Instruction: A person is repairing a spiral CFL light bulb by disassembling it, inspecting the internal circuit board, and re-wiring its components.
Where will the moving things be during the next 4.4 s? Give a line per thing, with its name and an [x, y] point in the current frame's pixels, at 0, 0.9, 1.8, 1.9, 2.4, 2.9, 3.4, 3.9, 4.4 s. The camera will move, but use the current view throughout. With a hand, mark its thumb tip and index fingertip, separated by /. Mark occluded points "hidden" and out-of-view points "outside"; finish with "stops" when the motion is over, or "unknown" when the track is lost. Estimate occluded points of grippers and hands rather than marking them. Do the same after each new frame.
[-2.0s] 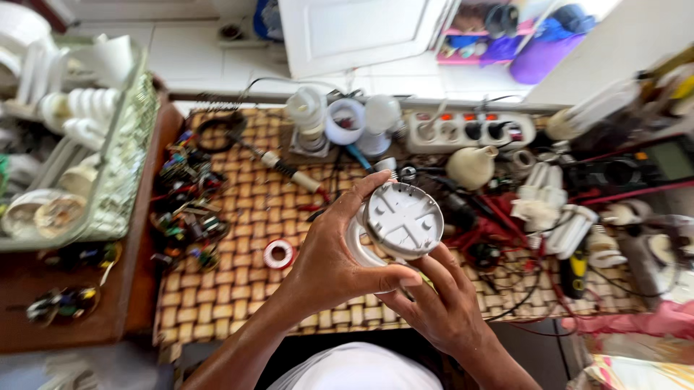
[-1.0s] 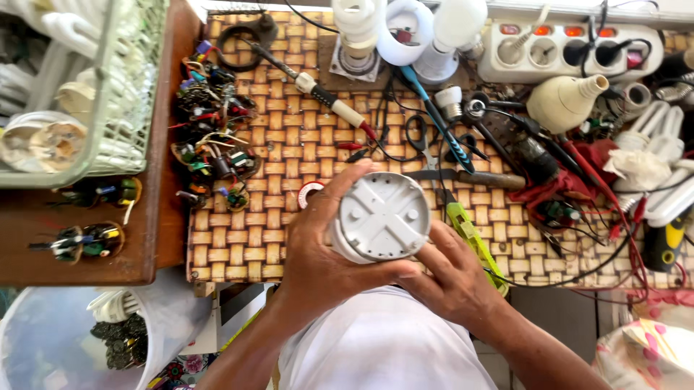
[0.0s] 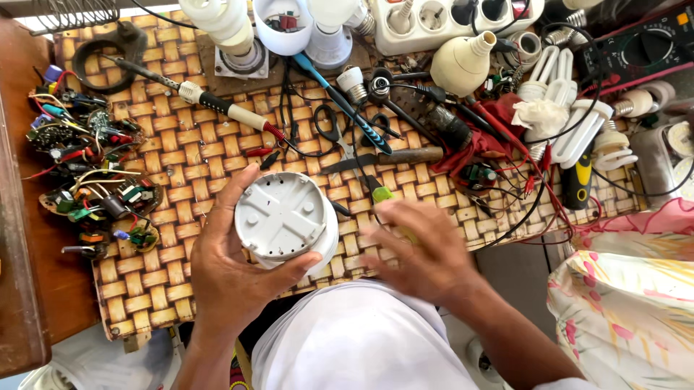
large white spiral CFL bulb with open base: [284, 219] [398, 189] [398, 174] [396, 172] [394, 171] [387, 174] [374, 174] [360, 174] [352, 171]
round circuit board with green capacitor and two wires: [478, 175] [478, 175] [478, 175] [478, 175] [478, 175] [478, 175] [498, 171] [504, 168] [517, 161]
red test lead with alligator clip: [529, 185] [529, 185] [529, 185] [529, 185] [558, 174] [554, 165] [569, 162] [575, 162] [590, 160]
black test lead with alligator clip: [480, 205] [480, 205] [480, 205] [480, 205] [480, 205] [480, 205] [509, 203] [511, 203] [523, 197]
left hand: [315, 258]/[253, 174] [424, 244]/[377, 135] [426, 223]/[375, 124] [423, 220]/[370, 122] [420, 214]/[370, 124] [414, 217]/[363, 127] [401, 217]/[345, 127] [389, 216]/[331, 130] [380, 211]/[321, 127]
right hand: [352, 252]/[365, 231] [581, 152]/[572, 121] [561, 157]/[559, 156] [565, 160]/[565, 158] [547, 198]/[543, 179] [538, 180]/[546, 178] [555, 170]/[566, 168] [565, 171]/[576, 177] [579, 170]/[591, 178]

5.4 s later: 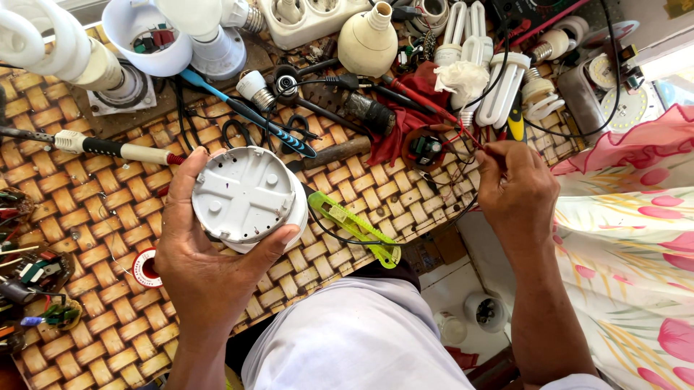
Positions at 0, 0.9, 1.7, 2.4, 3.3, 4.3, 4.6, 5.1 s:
large white spiral CFL bulb with open base: [248, 197] [255, 201] [260, 198] [261, 198] [261, 197] [257, 200] [266, 210] [287, 226]
round circuit board with green capacitor and two wires: [425, 148] [405, 164] stops
black test lead with alligator clip: [430, 182] [429, 176] [414, 174] hidden [417, 183] [451, 168] [436, 194] [436, 194]
left hand: [291, 230]/[201, 160] [300, 238]/[207, 163] [306, 231]/[212, 159] [307, 232]/[215, 158] [307, 232]/[215, 158] [303, 237]/[210, 164] [314, 249]/[225, 170] [334, 267]/[251, 182]
right hand: [485, 152]/[490, 154] [421, 181]/[430, 167] [409, 185]/[413, 180] [413, 186]/[418, 180] [419, 192]/[424, 181] [449, 173]/[459, 158] [461, 139]/[468, 135] [424, 143]/[420, 131]

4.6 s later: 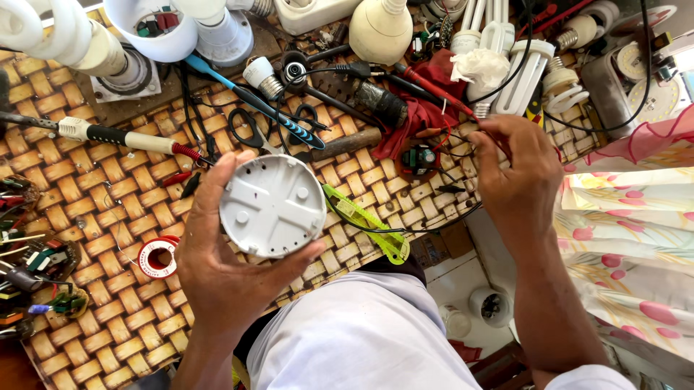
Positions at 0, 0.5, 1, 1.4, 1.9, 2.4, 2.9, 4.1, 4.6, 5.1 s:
large white spiral CFL bulb with open base: [272, 206] [294, 223] [300, 223] [299, 219] [300, 220] [299, 220] [300, 217] [304, 233] [274, 245] [260, 240]
left hand: [322, 247]/[230, 163] [342, 266]/[256, 176] [343, 263]/[265, 179] [343, 259]/[263, 172] [345, 260]/[265, 173] [345, 260]/[265, 174] [344, 258]/[264, 171] [355, 275]/[265, 193] [334, 282]/[220, 209] [318, 268]/[210, 205]
right hand: [477, 133]/[486, 129] [437, 137]/[434, 123] [442, 133]/[433, 124] [453, 138]/[446, 125] [444, 159]/[438, 136] [442, 147]/[441, 135] [448, 137]/[445, 125] [420, 185]/[464, 136] [402, 180]/[472, 121] [409, 183]/[482, 122]

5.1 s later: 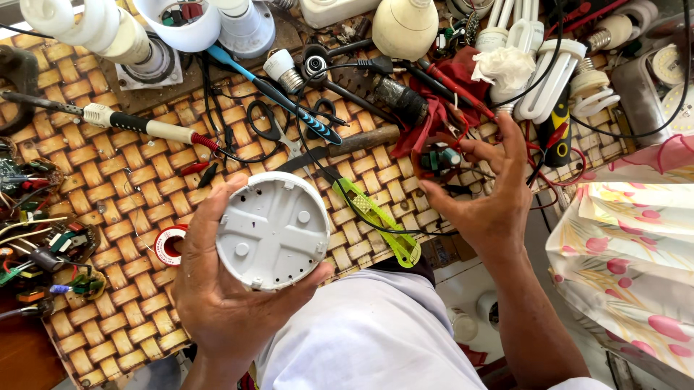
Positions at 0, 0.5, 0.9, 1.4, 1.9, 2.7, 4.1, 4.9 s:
large white spiral CFL bulb with open base: [273, 232] [278, 228] [275, 226] [280, 227] [220, 221] [29, 329] [79, 278] [57, 267]
round circuit board with green capacitor and two wires: [439, 159] [409, 170] [400, 172] [400, 172] [411, 169] [250, 210] [220, 242] [203, 241]
left hand: [330, 263]/[225, 194] [336, 259]/[229, 191] [332, 259]/[227, 188] [337, 258]/[232, 187] [289, 258]/[163, 177] [24, 320]/outside [17, 254]/[6, 248] [160, 322]/[35, 244]
right hand: [424, 181]/[505, 121] [404, 195]/[463, 126] [411, 218]/[447, 126] [397, 203]/[431, 156] [403, 194]/[425, 147] [269, 252]/[256, 176] [238, 281]/[238, 196] [218, 276]/[225, 204]

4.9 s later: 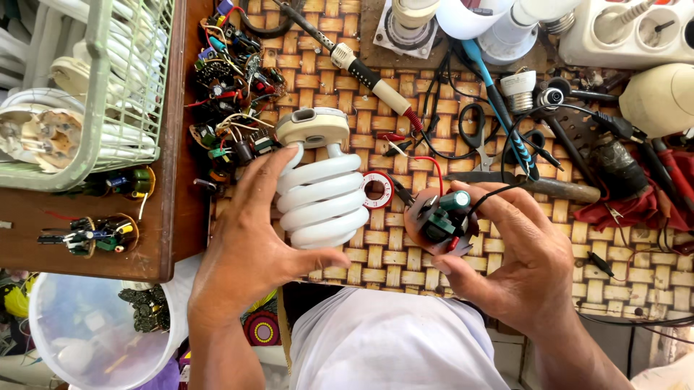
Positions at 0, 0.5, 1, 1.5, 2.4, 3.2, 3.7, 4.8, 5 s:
large white spiral CFL bulb with open base: [320, 182] [324, 202] [328, 195] stops
round circuit board with green capacitor and two wires: [441, 222] [438, 224] [425, 226] [424, 234] [431, 241] [430, 234] [429, 241] [425, 257] [415, 260]
left hand: [348, 265]/[292, 150] [343, 285]/[291, 176] [392, 258]/[396, 244] [387, 263]/[398, 252] [395, 264]/[401, 258] [402, 263]/[413, 240] [400, 267]/[406, 231] [384, 262]/[394, 255] [348, 262]/[384, 258]
right hand: [435, 258]/[463, 197] [432, 259]/[458, 191] [419, 268]/[449, 205] [487, 248]/[456, 211] [474, 250]/[463, 222] [473, 237]/[463, 218] [465, 239]/[462, 221] [462, 287]/[470, 270] [450, 283]/[462, 269]

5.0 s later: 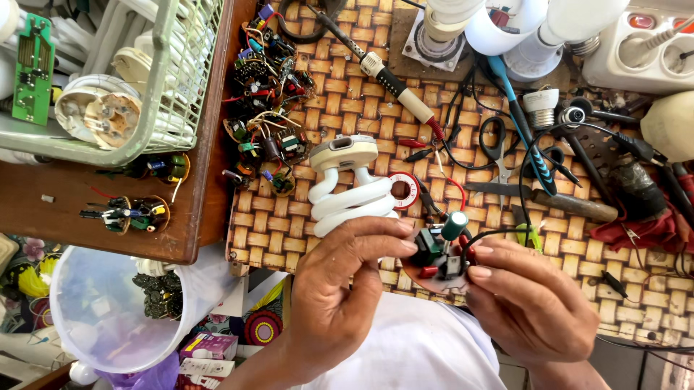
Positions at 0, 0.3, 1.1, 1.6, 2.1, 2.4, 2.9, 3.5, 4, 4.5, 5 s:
large white spiral CFL bulb with open base: [351, 195] [351, 195] [351, 195] [357, 196] [362, 211] [357, 218] [360, 241] [373, 246] [372, 246] [377, 241] [365, 237]
round circuit board with green capacitor and two wires: [438, 256] [412, 238] [383, 234] [398, 191] [425, 215] [419, 242] [455, 249] [377, 276] [366, 274] [358, 270] [347, 264]
left hand: [375, 253]/[410, 250] [404, 288]/[378, 240] [374, 296]/[346, 246] [345, 189]/[297, 141] [363, 274]/[292, 202] [358, 289]/[293, 212] [365, 296]/[289, 229] [360, 311]/[323, 233] [373, 300]/[326, 236] [371, 292]/[312, 227] [358, 292]/[295, 225]
right hand: [468, 283]/[482, 270] [438, 260]/[447, 258] [405, 274]/[406, 180] [392, 225]/[409, 165] [413, 260]/[440, 181] [403, 287]/[438, 206] [439, 290]/[470, 204] [386, 318]/[401, 215] [379, 312]/[383, 223] [380, 302]/[373, 216] [378, 296]/[360, 209]

